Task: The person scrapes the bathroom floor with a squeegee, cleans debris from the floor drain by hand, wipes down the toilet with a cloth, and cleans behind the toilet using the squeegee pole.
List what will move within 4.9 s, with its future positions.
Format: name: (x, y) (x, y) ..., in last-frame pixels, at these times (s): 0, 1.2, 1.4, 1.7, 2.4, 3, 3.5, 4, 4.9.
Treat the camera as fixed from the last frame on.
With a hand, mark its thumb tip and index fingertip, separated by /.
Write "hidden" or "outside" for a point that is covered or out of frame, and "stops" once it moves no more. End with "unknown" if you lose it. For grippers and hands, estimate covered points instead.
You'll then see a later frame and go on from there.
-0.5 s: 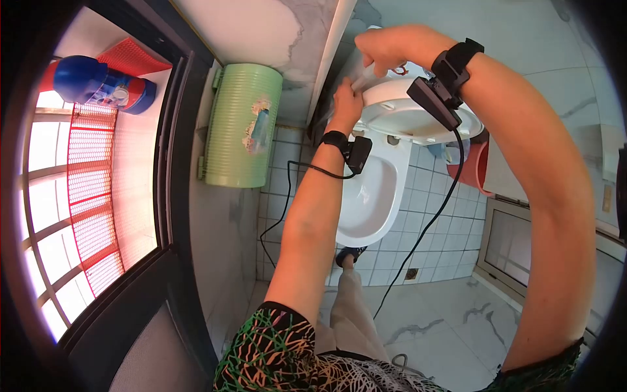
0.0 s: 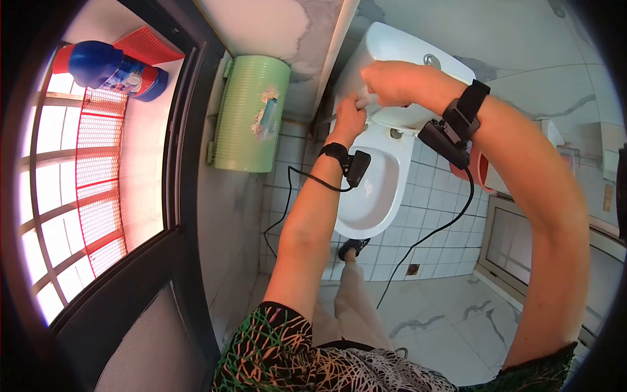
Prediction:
long-handled floor squeegee: (359, 105) (342, 99) (344, 96) (354, 113) (360, 212) (358, 173) (350, 86) (349, 97) (358, 129)
red cloth: hidden hidden hidden hidden (319, 129) hidden hidden (310, 127) (312, 152)
left hand: (360, 108)/(361, 103) (361, 95)/(359, 90) (362, 95)/(360, 88) (362, 124)/(356, 115) (359, 218)/(364, 209) (365, 164)/(363, 155) (365, 85)/(360, 81) (362, 102)/(355, 95) (369, 126)/(364, 124)
right hand: (389, 96)/(392, 95) (384, 79)/(379, 72) (385, 79)/(383, 72) (395, 103)/(387, 96) (394, 247)/(391, 264) (366, 199)/(366, 211) (359, 61)/(360, 67) (367, 77)/(383, 81) (385, 108)/(385, 109)

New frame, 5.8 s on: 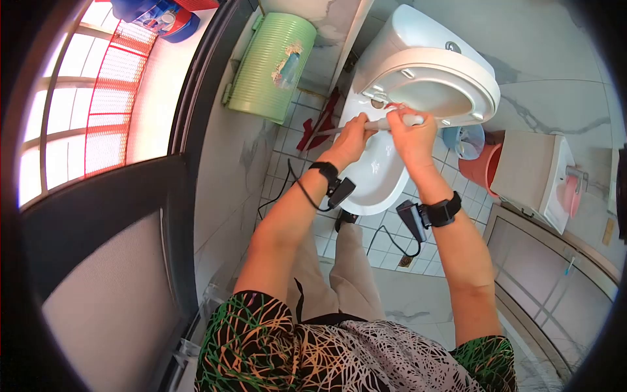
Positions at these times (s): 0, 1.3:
long-handled floor squeegee: (358, 126) (331, 185)
red cloth: (318, 127) (276, 158)
left hand: (370, 130)/(363, 128) (346, 188)/(344, 181)
right hand: (390, 112)/(394, 117) (367, 201)/(365, 195)

